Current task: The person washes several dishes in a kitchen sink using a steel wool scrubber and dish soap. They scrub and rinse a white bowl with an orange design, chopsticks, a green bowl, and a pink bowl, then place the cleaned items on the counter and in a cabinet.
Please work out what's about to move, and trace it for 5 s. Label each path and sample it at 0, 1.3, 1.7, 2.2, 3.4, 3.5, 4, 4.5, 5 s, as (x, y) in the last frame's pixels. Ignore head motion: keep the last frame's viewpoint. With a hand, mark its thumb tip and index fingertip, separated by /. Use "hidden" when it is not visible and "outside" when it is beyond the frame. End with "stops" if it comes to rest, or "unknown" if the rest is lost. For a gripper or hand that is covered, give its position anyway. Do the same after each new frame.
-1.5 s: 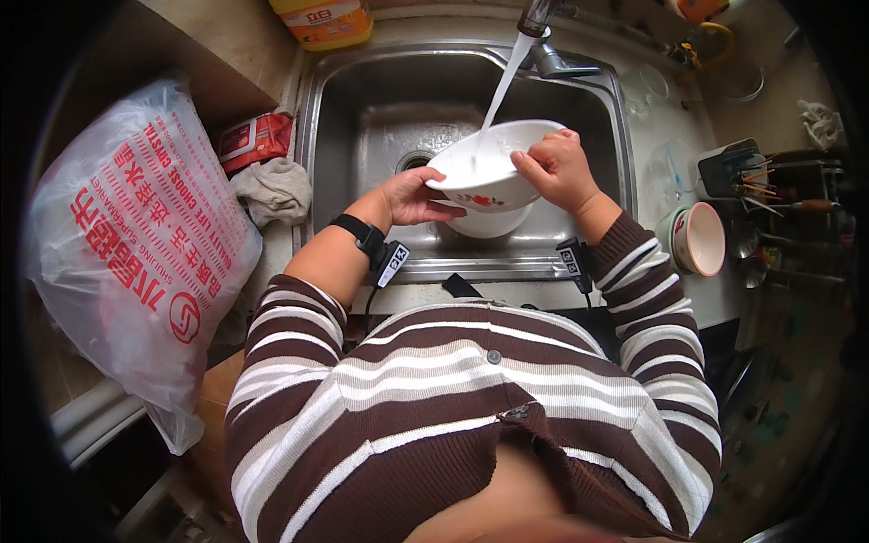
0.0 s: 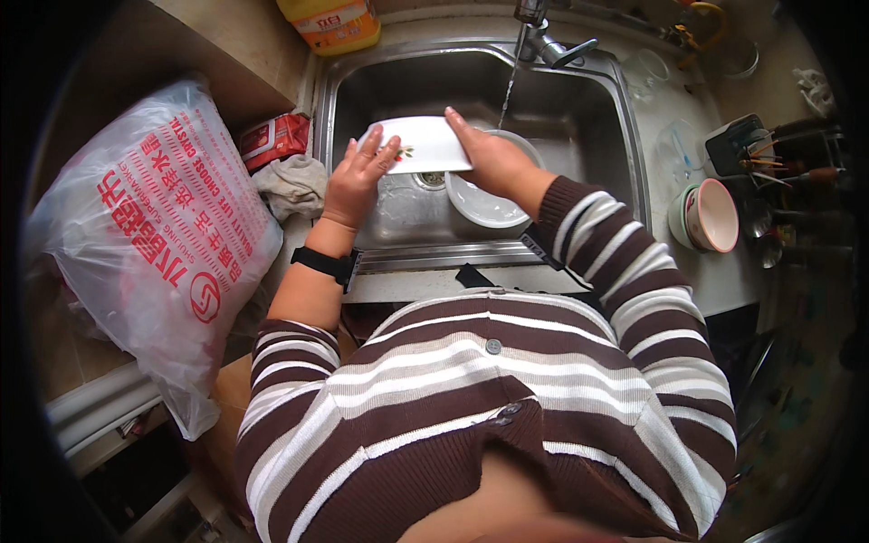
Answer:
white bowl with orange fruit design: (418, 144) (753, 293) (734, 284) (728, 283) (731, 245) stops
white bowl with orange fruit design: (489, 193) (489, 193) (489, 193) (489, 193) (497, 185) (498, 184) (500, 181) (515, 156) (500, 124)
steel wool scrubber: hidden (488, 168) (488, 168) (488, 168) (488, 168) (488, 168) (488, 168) (503, 139) (461, 173)
left hand: (379, 160)/(400, 136) (436, 171)/(440, 152) (437, 173)/(439, 157) (433, 171)/(434, 162) (457, 192)/(461, 179) (460, 192)/(462, 179) (465, 198)/(469, 190) (470, 175)/(475, 165) (455, 150)/(451, 132)
right hand: (460, 166)/(452, 113) (726, 308)/(725, 296) (708, 294)/(705, 283) (707, 290)/(705, 279) (589, 109)/(586, 95) (586, 88)/(581, 81) (568, 148)/(558, 131) (517, 162)/(498, 155) (465, 190)/(461, 163)

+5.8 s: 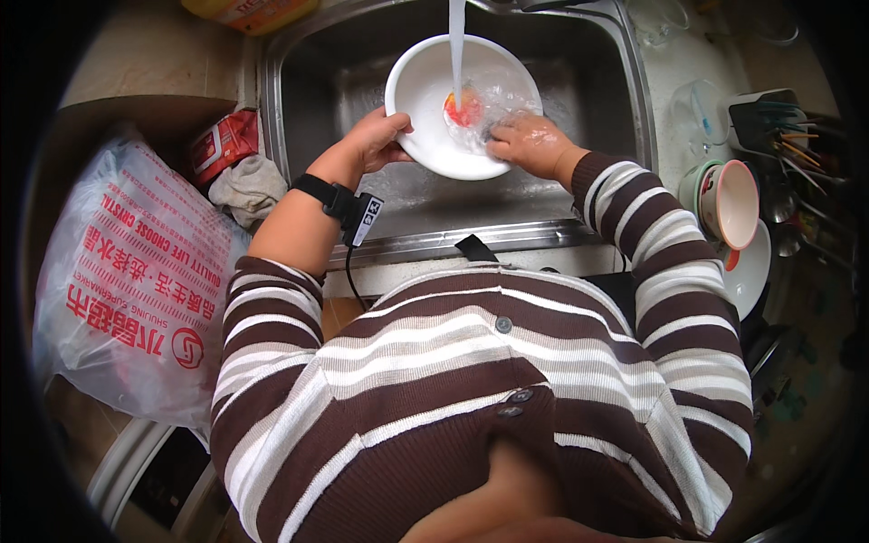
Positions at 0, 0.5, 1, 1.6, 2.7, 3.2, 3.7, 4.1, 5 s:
white bowl with orange fruit design: (463, 106) (456, 120) (486, 139) (478, 122) (505, 99) (472, 116) (459, 114) (463, 103) (390, 128)
steel wool scrubber: (497, 132) (452, 155) (462, 63) (544, 108) (552, 70) (547, 49) (487, 54) (534, 95) (432, 49)
left hand: (413, 124)/(418, 116) (411, 129)/(410, 105) (420, 134)/(442, 117) (426, 132)/(430, 95) (459, 49)/(453, 48) (427, 75)/(443, 95) (398, 77)/(425, 91) (402, 73)/(428, 91) (353, 116)/(368, 127)
right hand: (505, 151)/(493, 148) (461, 182)/(450, 163) (495, 89)/(455, 76) (527, 117)/(536, 114) (522, 88)/(519, 70) (521, 57)/(536, 40) (470, 68)/(483, 44) (517, 67)/(493, 74) (457, 24)/(433, 33)

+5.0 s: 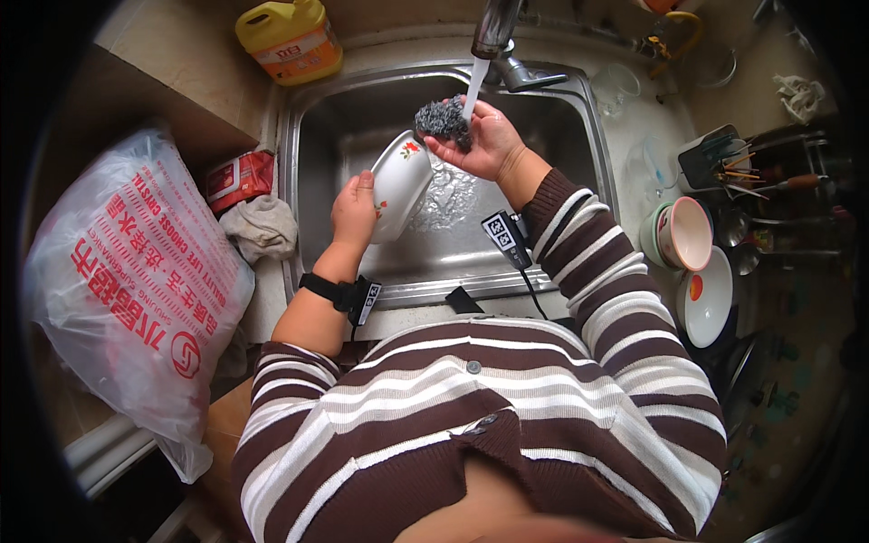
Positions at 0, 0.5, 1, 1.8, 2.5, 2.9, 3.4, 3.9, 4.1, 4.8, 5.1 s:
white bowl with orange fruit design: (706, 296) (706, 296) (706, 296) (706, 296) (706, 296) (706, 296) (706, 296) (706, 296) (706, 296) (680, 293) (679, 295)
white bowl with orange fruit design: (398, 186) (466, 171) (482, 162) (444, 174) (507, 174) (517, 166) (709, 224) (723, 294) (715, 293) stops
steel wool scrubber: (441, 119) (554, 154) (563, 77) (569, 88) stops
left hand: (368, 171)/(376, 185) (446, 158)/(446, 164) (455, 155)/(457, 163) (419, 160)/(434, 160) (396, 213)/(391, 204) (401, 216)/(399, 208) (402, 219)/(398, 211) (424, 217)/(422, 208) stops
right hand: (461, 101)/(443, 106) (552, 168)/(553, 146) (566, 97)/(571, 71) (472, 219)/(481, 152) (544, 186)/(530, 149) (555, 191)/(542, 146) (705, 289)/(708, 273) (713, 330)/(711, 320) (707, 330)/(706, 319) (700, 325)/(708, 317) (697, 326)/(704, 322)

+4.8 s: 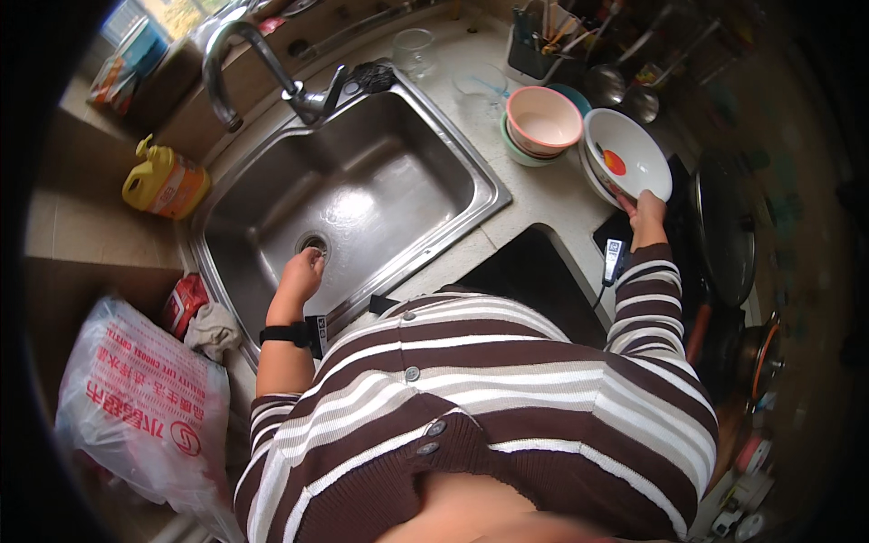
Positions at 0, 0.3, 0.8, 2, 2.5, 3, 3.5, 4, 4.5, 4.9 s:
white bowl with orange fruit design: (595, 178) (599, 180) (604, 183) (552, 242) (421, 239) (300, 241) (316, 243) (319, 245) hidden hidden
white bowl with orange fruit design: (627, 155) (629, 157) (631, 159) (600, 207) (373, 199) (324, 278) (334, 282) (333, 278) (347, 216) (448, 276)
left hand: (322, 258)/(318, 254) (325, 258)/(322, 253) (322, 261)/(320, 258) (342, 242)/(348, 236) (290, 199)/(323, 200) (264, 260)/(282, 246) (280, 261)/(295, 245) (276, 254)/(298, 236) (269, 226)/(300, 229) (343, 278)/(353, 265)
right hand: (640, 193)/(645, 182) (640, 197)/(646, 189) (635, 193)/(628, 196) (607, 266)/(603, 245) (436, 215)/(437, 167) (360, 236)/(318, 238) (356, 242)/(325, 246) (354, 245)/(326, 249) (398, 223)/(400, 180) (493, 325)/(515, 278)

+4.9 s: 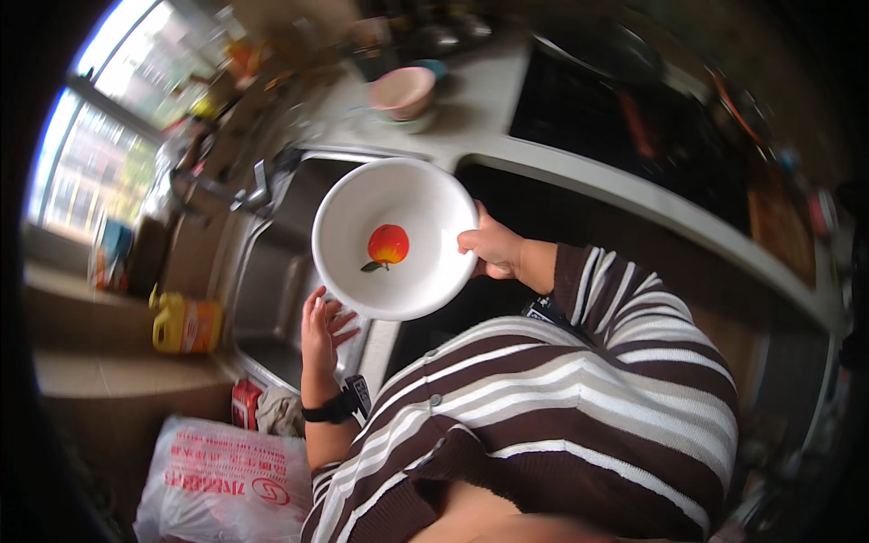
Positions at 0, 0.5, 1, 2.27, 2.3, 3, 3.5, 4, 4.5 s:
white bowl with orange fruit design: (395, 238) (669, 326) (713, 325) (718, 323) (719, 323) (728, 324) (743, 326) (741, 317) (737, 305)
dark cabinet dish drawer: hidden (705, 312) (705, 312) (733, 302) (733, 305) (761, 350) stops
left hand: (323, 303)/(331, 293) (610, 330)/(607, 314) (679, 317)/(676, 310) (716, 328)/(703, 323) (716, 327)/(704, 322) (718, 322)/(710, 319) (726, 320)/(720, 318) (698, 321)/(692, 317) (657, 336)/(649, 334)
right hand: (460, 249)/(458, 203) (672, 348)/(677, 315) (713, 353)/(697, 349) (713, 301)/(710, 298) (712, 304)/(709, 300) (730, 350)/(717, 347) (731, 343)/(726, 343) (730, 331)/(727, 338) (727, 315)/(725, 318)

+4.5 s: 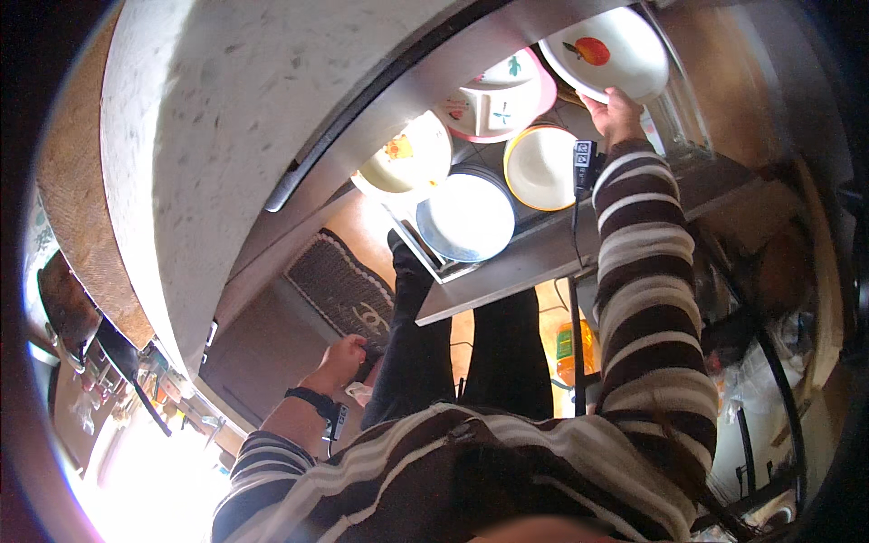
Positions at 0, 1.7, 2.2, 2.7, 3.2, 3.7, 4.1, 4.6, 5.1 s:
dark cabinet dish drawer: (584, 244) (578, 225) (516, 163) (449, 123) hidden hidden hidden hidden hidden
left hand: (363, 351)/(366, 343) (337, 333)/(340, 328) (318, 346)/(325, 339) (296, 342)/(300, 337) (307, 345)/(308, 341) (346, 380)/(348, 376) (344, 382)/(347, 377) (336, 372)/(346, 369) (343, 373)/(354, 370)
right hand: (607, 85)/(617, 84) (530, 273)/(540, 258) (494, 191)/(501, 178) (466, 267)/(467, 250) (342, 25)/outside (321, 32)/outside (297, 92)/(273, 33) (259, 197)/(218, 143) (227, 241)/(195, 205)

